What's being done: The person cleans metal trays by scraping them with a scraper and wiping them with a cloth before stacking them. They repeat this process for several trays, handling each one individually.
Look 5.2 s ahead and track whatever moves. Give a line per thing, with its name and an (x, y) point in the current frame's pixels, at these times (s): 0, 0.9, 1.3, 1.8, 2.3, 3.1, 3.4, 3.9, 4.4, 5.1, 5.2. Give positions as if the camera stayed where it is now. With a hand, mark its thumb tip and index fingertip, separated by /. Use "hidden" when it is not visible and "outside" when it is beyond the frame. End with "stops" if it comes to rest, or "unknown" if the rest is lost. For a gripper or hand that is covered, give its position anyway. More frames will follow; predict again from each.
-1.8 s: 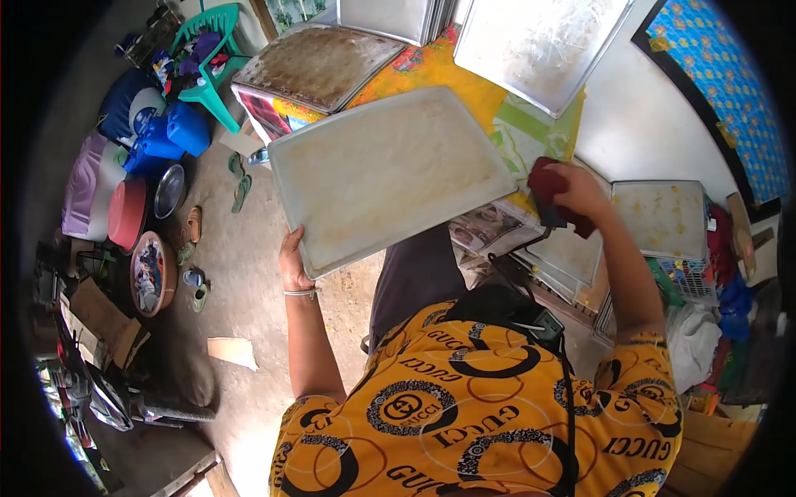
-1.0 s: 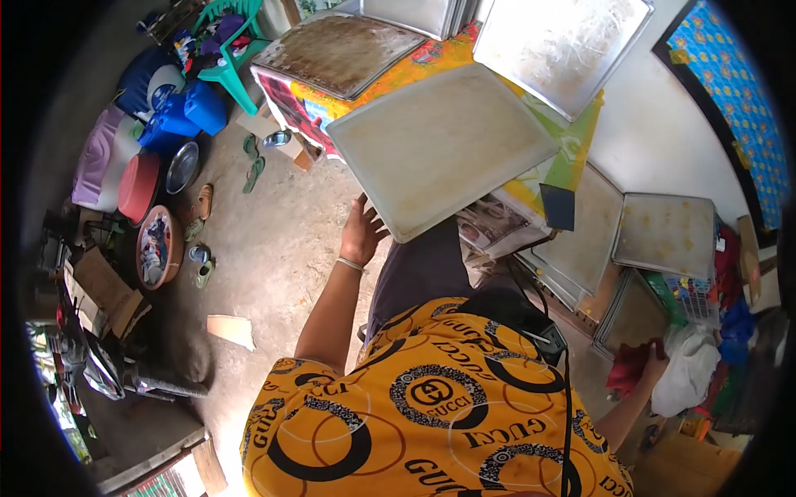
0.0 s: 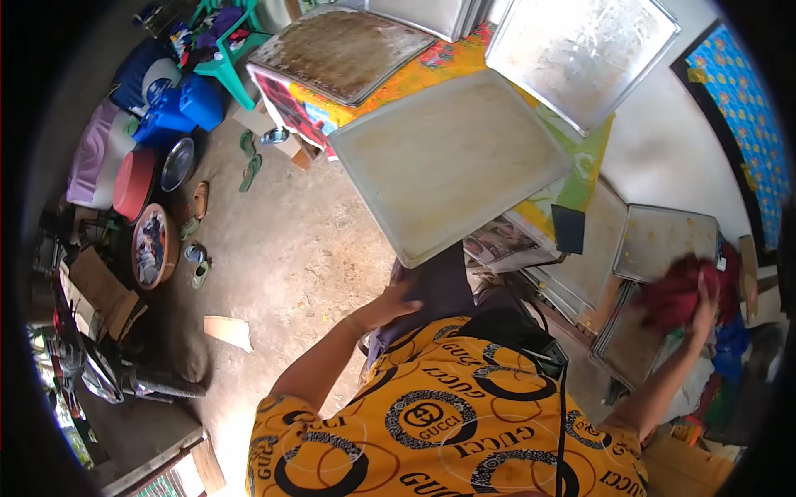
metal baking tray: (450, 162) (434, 159) (450, 159) (437, 156) (441, 162) (449, 165) (449, 165) (457, 163) (438, 103) (445, 215) (436, 184)
dark red cloth: (675, 296) (515, 113) (392, 125) (438, 216) (566, 158) (644, 319) (625, 357) (632, 331) (666, 298) (641, 32) (623, 42)
left hand: (419, 296)/(416, 269) (408, 228)/(408, 216) (408, 228)/(406, 216) (354, 207)/(386, 199) (380, 218)/(392, 213) (400, 289)/(402, 287) (409, 326)/(425, 312) (383, 241)/(415, 219) (314, 83)/(329, 75) (170, 485)/(117, 403) (154, 466)/(107, 379)
right hand: (703, 277)/(709, 270) (495, 104)/(519, 86) (366, 142)/(375, 104) (440, 256)/(422, 222) (559, 150)/(570, 133) (656, 310)/(655, 307) (654, 347)/(659, 342) (661, 325)/(659, 318) (693, 295)/(688, 279) outside (647, 7)/outside

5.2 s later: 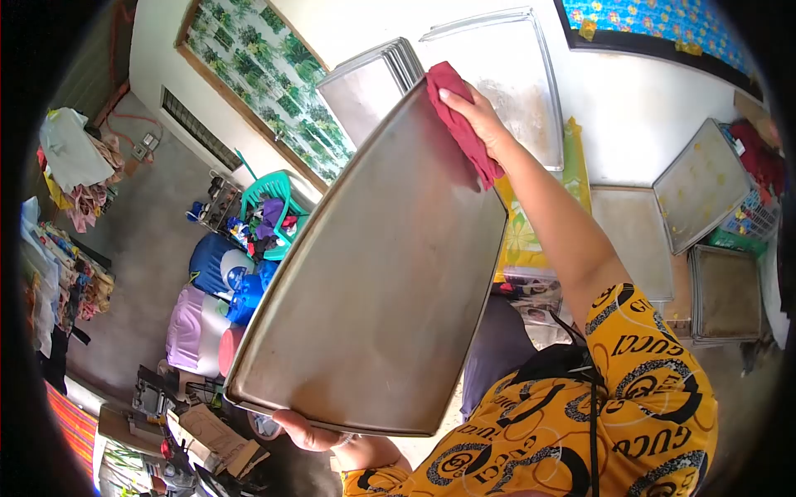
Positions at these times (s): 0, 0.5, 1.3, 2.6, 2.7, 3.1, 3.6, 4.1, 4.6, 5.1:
metal baking tray: (379, 276) (393, 217) (417, 206) (396, 324) (395, 328) (348, 268) (336, 296) (388, 254) (432, 297) (453, 65)
dark red cloth: (460, 122) (260, 148) (427, 69) (473, 208) (471, 214) (348, 395) (499, 228) stops
left hand: (266, 421)/(259, 369) (361, 289)/(357, 279) (378, 248)/(370, 241) (352, 384)/(345, 372) (347, 382)/(339, 366) (264, 386)/(273, 358) (250, 427)/(253, 398) (315, 382)/(308, 352) (304, 333)/(315, 311) (427, 233)/(402, 220)
right hand: (441, 93)/(440, 81) (279, 181)/(243, 126) (408, 72)/(412, 31) (457, 191)/(470, 180) (457, 196)/(475, 186) (395, 411)/(364, 402) (471, 202)/(477, 177) (518, 146)/(503, 157) (528, 206)/(521, 212) outside

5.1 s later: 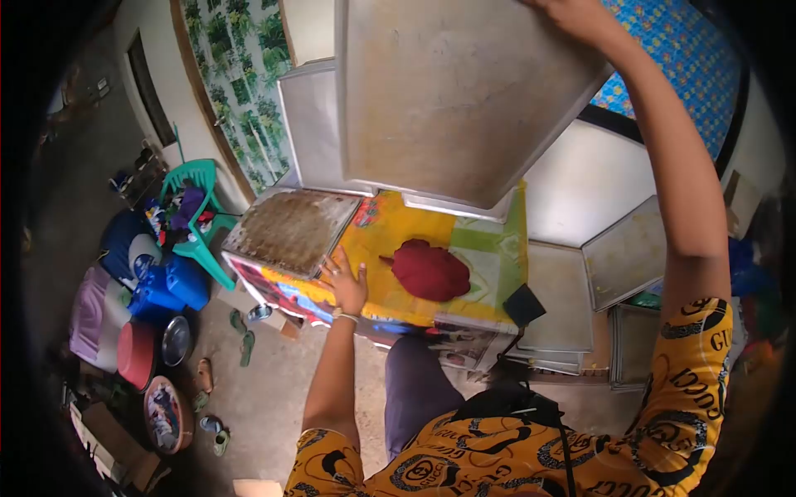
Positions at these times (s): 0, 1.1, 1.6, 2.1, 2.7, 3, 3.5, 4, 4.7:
metal baking tray: (454, 93) (463, 145) stops
left hand: (361, 265)/(336, 247) (393, 266)/(375, 254) unknown
right hand: outside (470, 215)/(467, 195) (456, 312)/(455, 278) (452, 309)/(458, 280) unknown

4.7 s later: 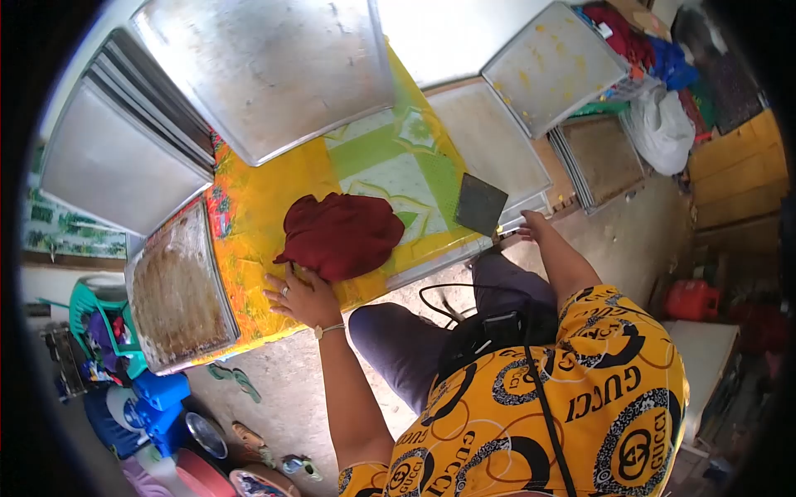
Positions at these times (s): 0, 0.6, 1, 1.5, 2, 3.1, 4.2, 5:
dark red cloth: (341, 235) (341, 235) (341, 235) (341, 235) (341, 235) (341, 235) (330, 229) (408, 126)
metal baking tray: (488, 143) (484, 141) (486, 139) (481, 142) (492, 141) (633, 107) outside (347, 347)
left hand: (303, 269)/(285, 265) (302, 269)/(284, 267) (302, 271)/(286, 268) (299, 275)/(284, 271) (296, 274)/(281, 271) (403, 388)/(397, 381) outside (369, 377)/(349, 353)
right hand: (518, 209)/(521, 215) (504, 200)/(501, 209) (511, 195)/(507, 204) (544, 178)/(542, 189) (560, 165)/(551, 170) (740, 160)/(732, 149) (351, 281)/(316, 261) (507, 190)/(512, 168)

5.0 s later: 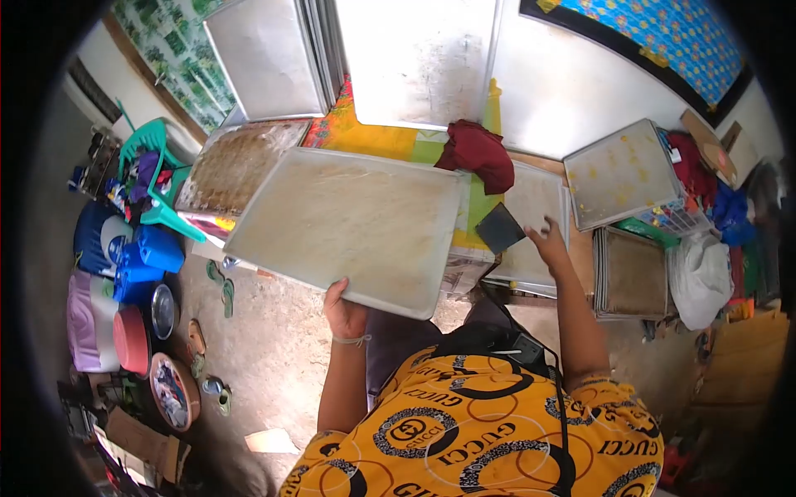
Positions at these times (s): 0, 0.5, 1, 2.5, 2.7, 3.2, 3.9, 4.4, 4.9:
metal baking tray: (351, 227) (379, 232) (375, 241) (367, 230) (364, 228) stops
dark square scraper: (500, 229) (543, 218) (520, 235) (435, 247) (434, 219) (435, 204) (447, 209) (440, 262) (392, 293)
left hand: (344, 280)/(343, 259) (400, 289)/(409, 276) (416, 304)/(426, 284) (422, 303)/(437, 295) (421, 303)/(435, 294) stops
right hand: (525, 225)/(539, 218) (551, 228)/(550, 223) (527, 243)/(523, 231) (444, 261)/(432, 241) (437, 230)/(429, 214) (443, 211)/(427, 196) (458, 219)/(439, 203) (451, 269)/(433, 250) (399, 302)/(383, 279)

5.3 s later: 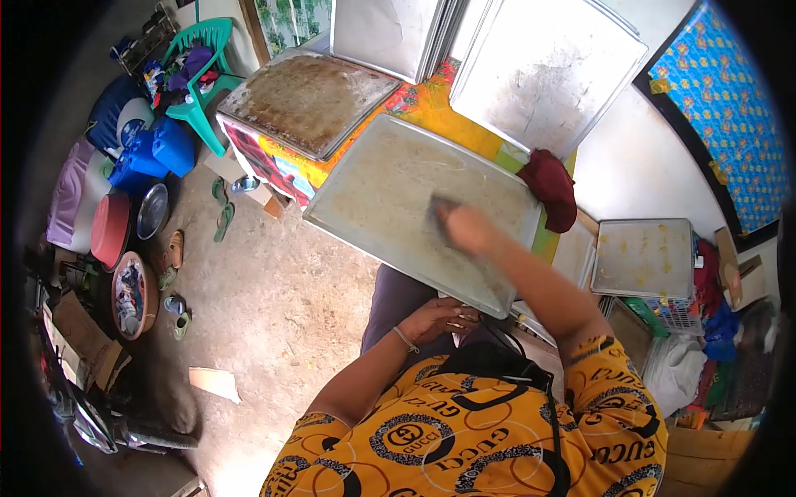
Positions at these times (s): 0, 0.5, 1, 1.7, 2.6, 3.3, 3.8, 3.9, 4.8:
metal baking tray: (425, 209) (421, 210) (417, 206) (413, 196) (418, 208) (452, 242) (445, 234) stops
dark square scraper: (444, 214) (424, 186) (407, 162) (356, 230) (431, 214) (386, 287) (382, 279) (388, 235) (368, 278)
left hand: (457, 311)/(472, 306) (457, 312)/(472, 307) (454, 308)/(470, 302) (453, 304)/(471, 297) (394, 262)/(407, 253) (425, 301)/(420, 283) (420, 297)/(420, 284) (422, 299)/(427, 293) (412, 292)/(415, 288)
right hand: (453, 230)/(450, 220) (427, 199)/(428, 196) (407, 179)/(407, 176) (361, 231)/(355, 218) (430, 226)/(424, 208) (400, 297)/(381, 279) (385, 287)/(377, 271) (391, 251)/(386, 234) (382, 291)/(365, 274)

